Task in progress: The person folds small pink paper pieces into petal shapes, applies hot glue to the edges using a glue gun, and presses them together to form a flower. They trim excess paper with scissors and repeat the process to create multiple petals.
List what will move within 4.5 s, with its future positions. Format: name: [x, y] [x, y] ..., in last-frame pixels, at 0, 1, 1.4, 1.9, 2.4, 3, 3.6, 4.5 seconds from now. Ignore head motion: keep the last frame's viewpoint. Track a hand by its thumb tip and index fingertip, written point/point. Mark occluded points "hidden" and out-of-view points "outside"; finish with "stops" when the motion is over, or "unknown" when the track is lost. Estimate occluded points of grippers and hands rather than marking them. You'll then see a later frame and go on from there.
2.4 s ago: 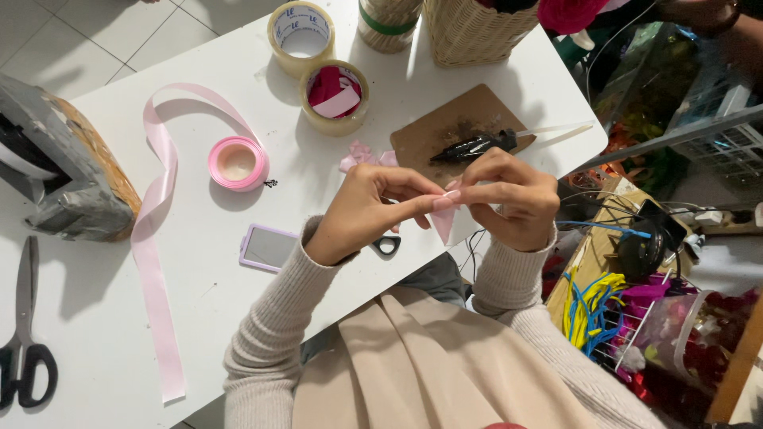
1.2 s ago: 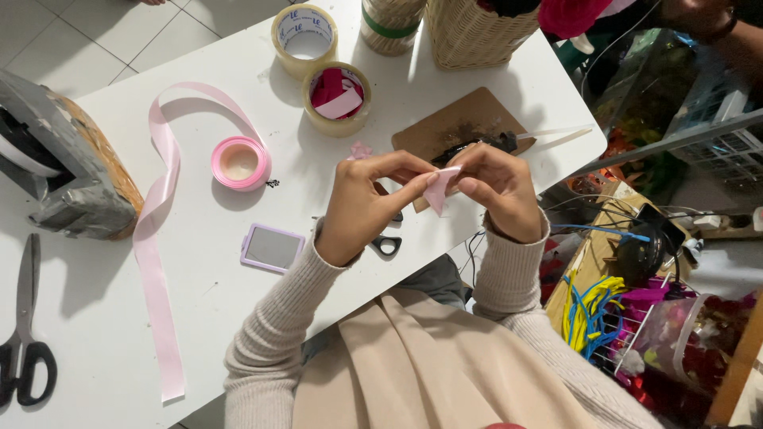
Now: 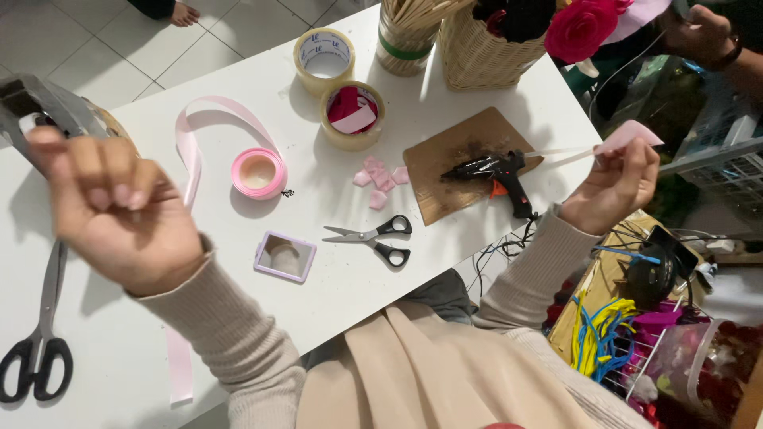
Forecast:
small folded pink ribbon piece: [628, 136] [454, 194] [446, 194] [431, 182] [443, 184] [406, 166] [342, 151] [352, 179]
left hand: [54, 158]/[48, 146] [444, 201]/[440, 196] [431, 195]/[430, 195] [414, 185]/[415, 184] [426, 187]/[425, 184] [405, 181]/[401, 176] [348, 168]/[346, 166] [351, 193]/[348, 191]
right hand: [637, 144]/[633, 153] [461, 193]/[468, 196] [487, 204]/[462, 192] [509, 176]/[496, 163] [436, 195]/[442, 193] [562, 168]/[542, 144] [548, 166]/[541, 164] [579, 221]/[567, 217]

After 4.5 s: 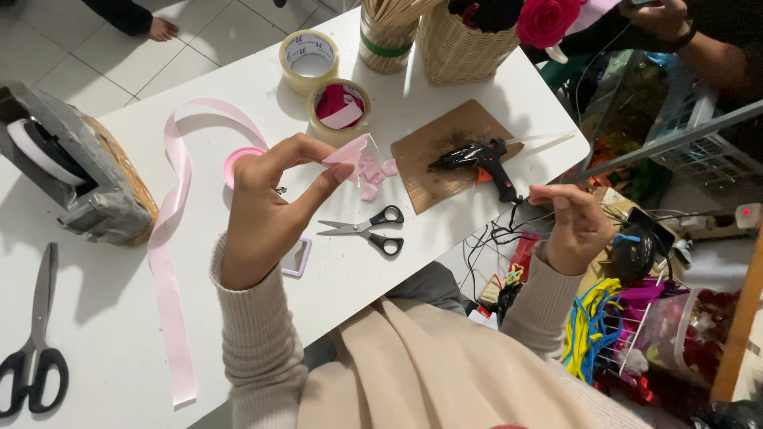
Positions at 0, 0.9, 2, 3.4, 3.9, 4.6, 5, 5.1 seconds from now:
small folded pink ribbon piece: [349, 155] [347, 159] [359, 160] [353, 154] [361, 153] [384, 154] [469, 203] [472, 204]
left hand: [349, 168]/[346, 166] [346, 172]/[344, 172] [359, 170]/[352, 174] [353, 162]/[350, 164] [362, 160]/[357, 164] [379, 166]/[377, 171] [455, 207]/[456, 199] [458, 208]/[457, 202]
right hand: [560, 194]/[549, 192] [531, 196]/[534, 192] [524, 204]/[518, 198] [613, 204]/[619, 216] [602, 202]/[605, 212] [530, 217]/[532, 215] [472, 220]/[468, 202] [466, 214]/[464, 203]

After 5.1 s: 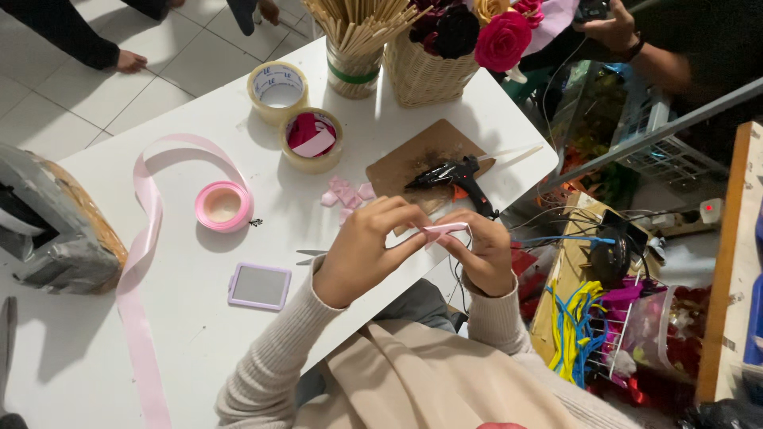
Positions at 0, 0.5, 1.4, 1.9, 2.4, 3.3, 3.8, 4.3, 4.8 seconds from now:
small folded pink ribbon piece: [444, 230] [434, 207] [400, 197] [367, 182] [338, 172] [389, 199] [393, 201] stops
black hot glue gun: [453, 175] [453, 175] [453, 175] [453, 175] [453, 175] [456, 181] [501, 206] [471, 222] [471, 221]
left hand: [428, 236]/[427, 230] [431, 229]/[427, 207] [392, 187]/[391, 185] [358, 175]/[356, 174] [326, 164]/[324, 168] [381, 194]/[372, 201] [387, 192]/[384, 188] [391, 197]/[387, 196] [394, 199]/[389, 200]
right hand: [439, 239]/[437, 228] [422, 225]/[425, 220] [420, 238]/[406, 226] [506, 218]/[502, 218] [532, 234]/[538, 211] [472, 205]/[475, 183] [477, 217]/[488, 203] [459, 231]/[475, 244] [463, 232]/[467, 237]

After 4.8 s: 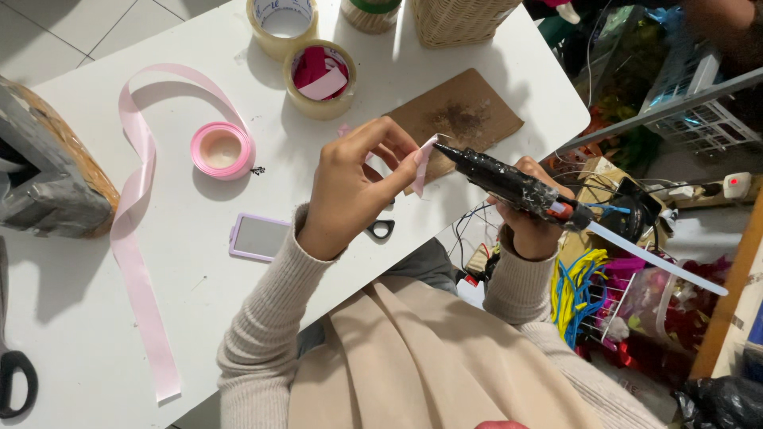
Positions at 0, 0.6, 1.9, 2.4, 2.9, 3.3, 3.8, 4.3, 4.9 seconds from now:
small folded pink ribbon piece: [423, 162] [423, 161] [398, 147] [389, 141] [411, 148] [428, 162] [422, 157] [419, 153] [411, 151]
black hot glue gun: [510, 184] [515, 181] [484, 206] [484, 145] [475, 129] stops
left hand: [424, 153]/[419, 154] [420, 154]/[415, 156] [394, 139]/[388, 139] [383, 132]/[379, 128] [403, 137]/[396, 134] [425, 148]/[420, 145] [427, 160]/[416, 147] [412, 169]/[410, 142] [410, 170]/[397, 144]
right hand: [495, 195]/[497, 200] [495, 194]/[499, 197] [470, 207]/[479, 206] [480, 165]/[487, 166] [491, 140]/[506, 127] [437, 190]/[449, 183] [431, 176]/[427, 169] [432, 160]/[438, 157] [421, 170]/[428, 166]

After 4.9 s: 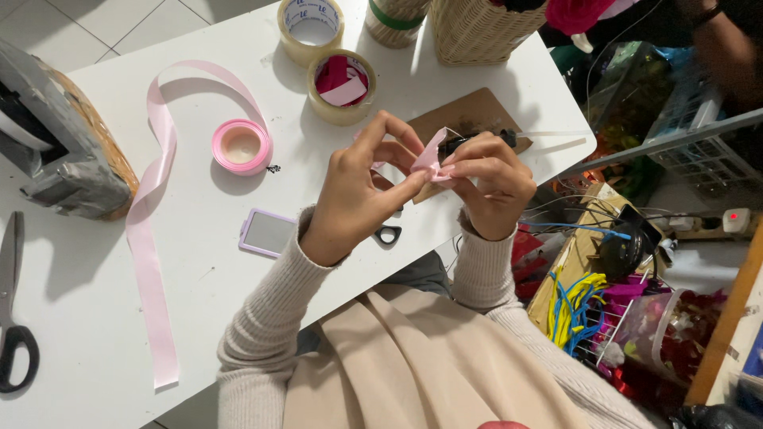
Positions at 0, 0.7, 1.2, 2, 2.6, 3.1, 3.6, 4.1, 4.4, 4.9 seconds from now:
small folded pink ribbon piece: [432, 157] [427, 149] [425, 159] [423, 142] [379, 110] [399, 128] [403, 130] stops
left hand: [430, 175]/[420, 149] [438, 177]/[417, 141] [416, 176]/[409, 142] [426, 159]/[423, 152] [398, 135]/[392, 137] [415, 147]/[408, 154] [418, 150]/[412, 157] [419, 149]/[412, 158] [421, 154]/[414, 159] [423, 155]/[415, 161]
right hand: [439, 176]/[446, 173] [438, 162]/[453, 156] [432, 169]/[469, 118] [458, 149]/[475, 111] [616, 136]/[608, 131] [546, 136]/[544, 146] [520, 135]/[518, 133] [532, 140]/[528, 133] [532, 142]/[533, 149] [559, 144]/[552, 146]

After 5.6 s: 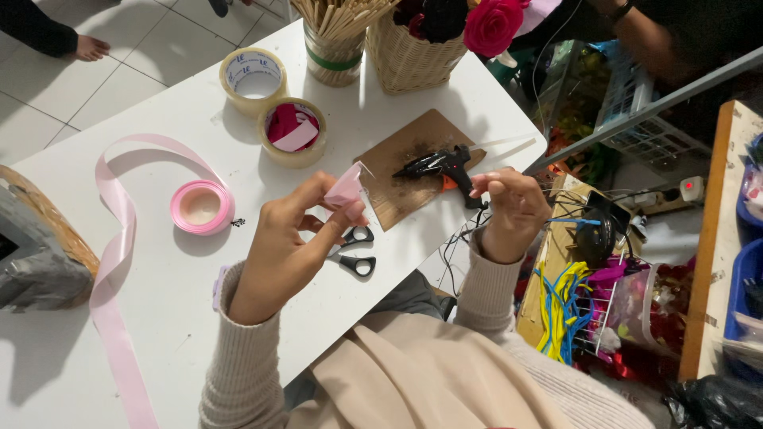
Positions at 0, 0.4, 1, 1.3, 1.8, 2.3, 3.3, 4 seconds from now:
small folded pink ribbon piece: [346, 187] [350, 193] [353, 197] [353, 194] [350, 190] [350, 192] [355, 192] [361, 193]
left hand: [361, 207]/[356, 209] [363, 215]/[359, 217] [362, 216]/[364, 217] [362, 214]/[364, 215] [358, 211]/[359, 219] [358, 211]/[359, 221] [362, 211]/[363, 220] [365, 217]/[368, 223]
right hand: [498, 177]/[492, 181] [541, 178]/[560, 195] [551, 203]/[562, 183] [544, 202]/[548, 202] [550, 196]/[564, 182] [555, 189]/[568, 180] [563, 188]/[566, 194] [546, 191]/[537, 185]

